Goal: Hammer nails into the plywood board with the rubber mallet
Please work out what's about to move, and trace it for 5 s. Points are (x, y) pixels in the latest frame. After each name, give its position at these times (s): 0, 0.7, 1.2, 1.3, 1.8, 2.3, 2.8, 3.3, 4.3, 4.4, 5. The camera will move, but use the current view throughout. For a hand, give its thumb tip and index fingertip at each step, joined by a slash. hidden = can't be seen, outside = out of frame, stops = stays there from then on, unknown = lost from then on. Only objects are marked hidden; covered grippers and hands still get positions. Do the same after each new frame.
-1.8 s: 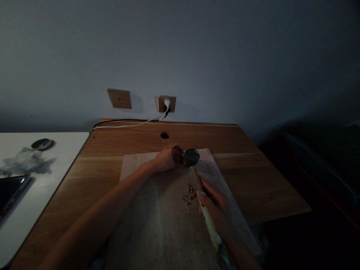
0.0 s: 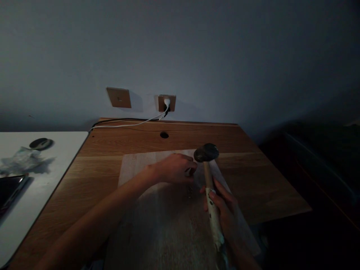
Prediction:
rubber mallet with wooden handle: (210, 191) (209, 191) (209, 191) (209, 191) (209, 192) (209, 192) (209, 192) (208, 192) (209, 192) (207, 192) (201, 194)
left hand: (190, 178)/(189, 177) (186, 190)/(188, 189) (186, 187)/(187, 187) (183, 182)/(184, 182) (169, 164)/(171, 164) (170, 163)/(175, 163) (169, 160)/(173, 164) (170, 162)/(174, 164) (169, 162)/(173, 162) (168, 162)/(171, 162) (176, 164)/(173, 162)
right hand: (209, 188)/(200, 185) (209, 188)/(202, 189) (208, 188)/(200, 188) (208, 188)/(200, 188) (209, 188)/(200, 187) (208, 188)/(200, 187) (208, 188)/(200, 186) (208, 187)/(199, 186) (208, 188)/(200, 179) (207, 188)/(198, 181) (197, 191)/(189, 181)

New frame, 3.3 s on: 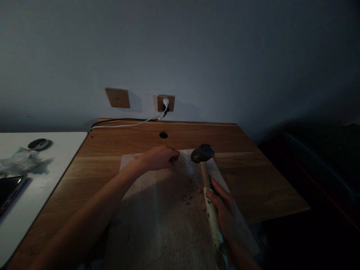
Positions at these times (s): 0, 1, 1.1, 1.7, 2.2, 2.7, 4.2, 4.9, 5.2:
rubber mallet with wooden handle: (207, 191) (207, 191) (206, 192) (199, 194) (193, 194) stops
right hand: (206, 187)/(198, 186) (206, 188)/(199, 179) (205, 188)/(196, 181) (195, 190)/(188, 181) (191, 192)/(186, 179) (190, 192)/(185, 177) stops

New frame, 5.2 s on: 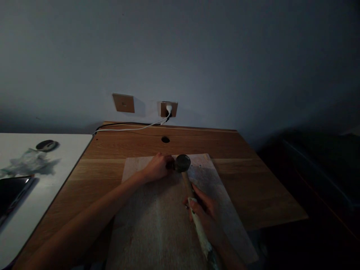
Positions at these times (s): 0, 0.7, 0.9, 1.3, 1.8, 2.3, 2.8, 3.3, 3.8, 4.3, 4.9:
rubber mallet with wooden handle: (192, 200) (209, 195) (208, 195) (207, 196) (205, 194) (205, 196) (203, 196) (203, 195) (190, 197) (186, 197) (186, 197)
small metal nail: (177, 166) (185, 167) (185, 167) (185, 167) (185, 167) hidden hidden hidden hidden hidden hidden
left hand: (171, 169)/(174, 168) (188, 194)/(186, 194) (183, 187)/(182, 188) (177, 192)/(180, 192) (177, 196)/(176, 194) (164, 166)/(169, 162) (165, 167)/(168, 166) (166, 167)/(168, 167) (163, 170)/(168, 167) stops
right hand: (190, 199)/(187, 183) (208, 191)/(201, 194) (207, 191)/(199, 191) (206, 191)/(198, 191) (204, 191)/(197, 190) (204, 192)/(197, 183) (202, 192)/(195, 184) (201, 193)/(196, 183) (187, 197)/(182, 182) (183, 196)/(178, 182) (183, 196)/(179, 182)

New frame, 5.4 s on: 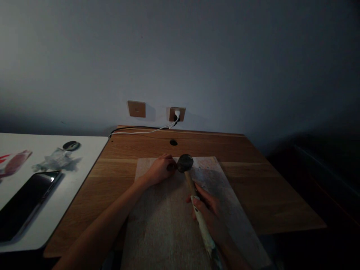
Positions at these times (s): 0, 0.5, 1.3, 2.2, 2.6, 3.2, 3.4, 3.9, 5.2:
rubber mallet with wooden handle: (195, 197) (194, 197) (216, 193) (216, 192) (216, 192) (214, 192) (214, 192) (214, 192) (186, 194)
left hand: (173, 170)/(176, 170) (172, 170)/(175, 169) (185, 176)/(188, 174) (173, 172)/(176, 170) (181, 175)/(181, 175) (162, 171)/(166, 170) (163, 171)/(168, 170) stops
right hand: (193, 196)/(188, 182) (193, 196)/(187, 184) (216, 190)/(208, 188) (217, 189)/(209, 189) (216, 189)/(208, 188) (214, 189)/(205, 189) (214, 190)/(205, 188) (214, 189)/(205, 189) (185, 193)/(179, 181)

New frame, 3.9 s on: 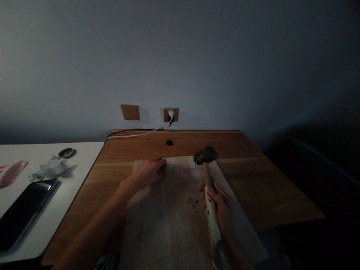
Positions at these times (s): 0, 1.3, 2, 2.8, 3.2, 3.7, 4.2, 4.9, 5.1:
rubber mallet with wooden handle: (209, 190) (181, 193) (181, 196) (180, 196) (211, 193) (214, 199) (216, 198) (200, 202) (197, 202)
right hand: (208, 187)/(200, 188) (179, 193)/(174, 181) (178, 195)/(173, 182) (177, 196)/(173, 181) (208, 191)/(201, 190) (212, 197)/(206, 189) (213, 197)/(208, 187) (198, 201)/(191, 203) (196, 201)/(189, 200)

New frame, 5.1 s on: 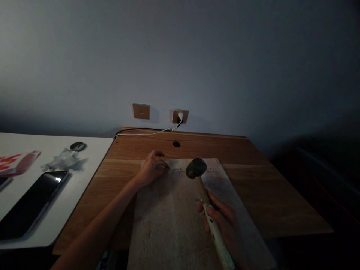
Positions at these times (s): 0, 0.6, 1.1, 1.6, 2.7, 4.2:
rubber mallet with wooden handle: (206, 204) (202, 204) (188, 196) (184, 196) (183, 198) (212, 198)
left hand: (166, 169)/(167, 169) (163, 171)/(166, 169) (164, 172)/(167, 169) (163, 171)/(167, 169) (163, 171)/(168, 170) (188, 214)/(190, 212)
right hand: (205, 203)/(197, 202) (201, 204)/(193, 193) (185, 197)/(179, 185) (181, 195)/(176, 181) (181, 197)/(176, 182) (212, 196)/(203, 196)

